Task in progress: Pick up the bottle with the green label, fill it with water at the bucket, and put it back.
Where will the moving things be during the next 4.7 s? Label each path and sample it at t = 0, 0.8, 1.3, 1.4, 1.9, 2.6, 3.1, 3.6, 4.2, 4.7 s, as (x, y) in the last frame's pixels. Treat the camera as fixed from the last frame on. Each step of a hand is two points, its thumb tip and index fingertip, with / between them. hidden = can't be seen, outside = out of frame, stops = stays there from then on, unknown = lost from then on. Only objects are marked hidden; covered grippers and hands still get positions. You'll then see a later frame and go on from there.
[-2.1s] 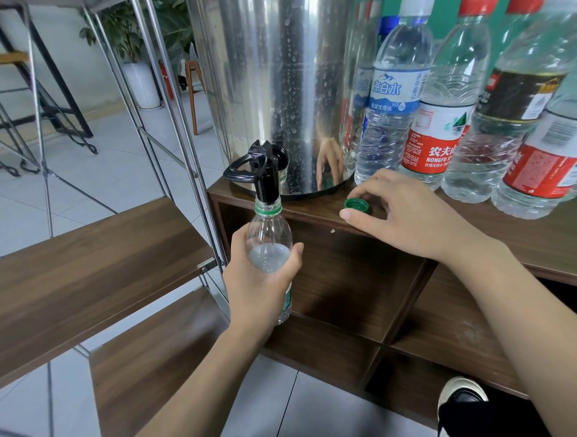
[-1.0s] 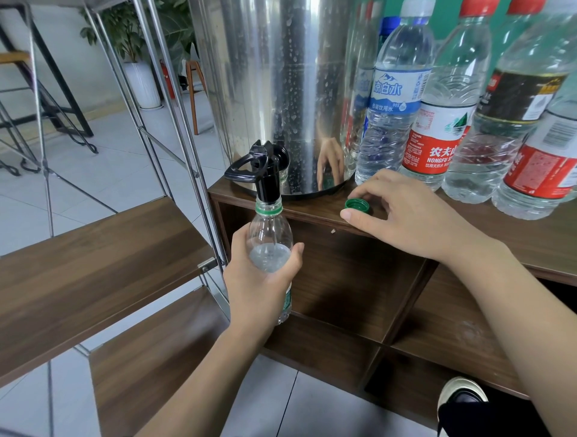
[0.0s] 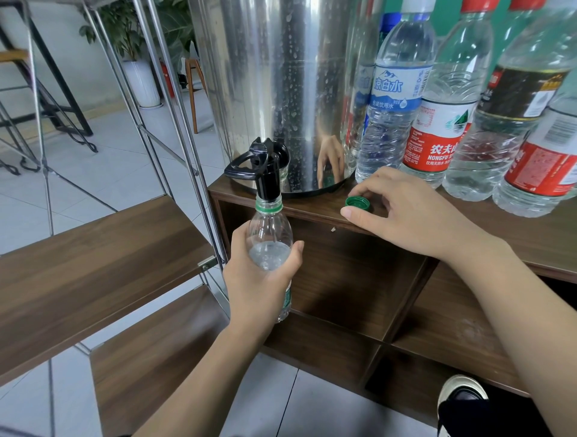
right hand: (345, 210)/(349, 201) (345, 209)/(349, 201) (345, 208)/(349, 201) (345, 208)/(349, 201) (345, 208)/(349, 201) (345, 208)/(349, 201) (344, 209)/(349, 201) (345, 209)/(348, 199) (343, 198)/(346, 183) (292, 175)/(300, 151)

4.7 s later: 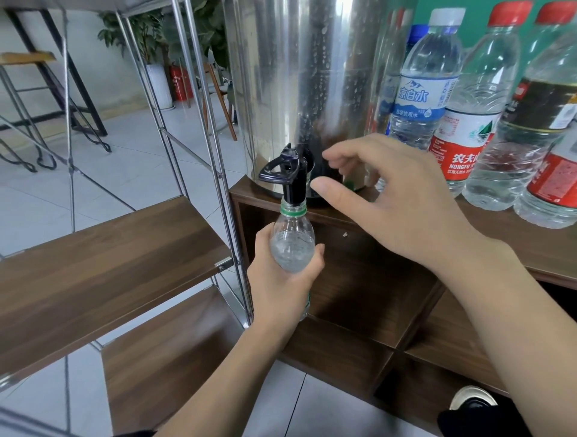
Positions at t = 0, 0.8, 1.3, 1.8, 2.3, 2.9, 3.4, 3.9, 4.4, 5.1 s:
black tap lever: (278, 169) (276, 170) (274, 169) (274, 169) (274, 169) (274, 168) (274, 168) (274, 165) (279, 148) (277, 136)
right hand: (321, 180)/(327, 158) (279, 181)/(285, 163) (279, 179)/(286, 164) (279, 181)/(286, 163) (279, 177)/(287, 163) (280, 178)/(286, 163) (280, 175)/(286, 163) (282, 169)/(289, 159) (289, 144)/(300, 148) (288, 120)/(297, 136)

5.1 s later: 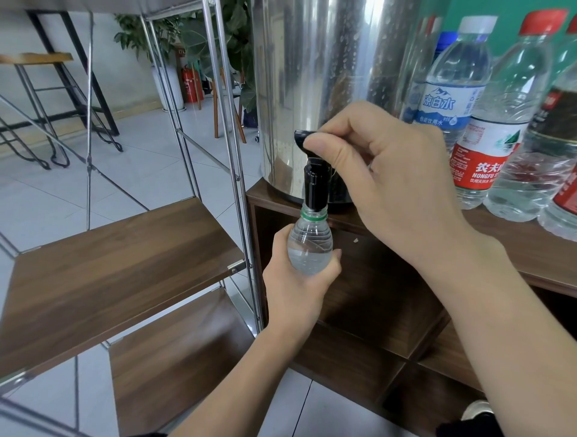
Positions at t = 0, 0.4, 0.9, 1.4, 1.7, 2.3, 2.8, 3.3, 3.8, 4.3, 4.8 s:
clear bottle with green label: (309, 261) (309, 262) (309, 273) (322, 292) (338, 304) (354, 308) (413, 327) (535, 305) outside outside outside
green bottle cap: hidden (398, 218) (402, 214) (371, 233) (379, 253) (405, 265) (516, 290) outside outside outside outside
black tap lever: (306, 141) (320, 133) (320, 133) (320, 133) (320, 133) (320, 133) (320, 133) (320, 133) hidden hidden hidden
left hand: (339, 250)/(305, 225) (341, 251)/(306, 224) (342, 264)/(306, 235) (366, 293)/(327, 251) (380, 309)/(348, 261) (390, 320)/(369, 269) (461, 345)/(433, 283) outside/(550, 239) outside outside outside
right hand: (320, 125)/(325, 142) (381, 143)/(374, 158) (379, 220)/(389, 208) (356, 256)/(346, 213) (364, 272)/(348, 238) (404, 274)/(382, 253) (455, 278)/(512, 290) outside outside outside outside

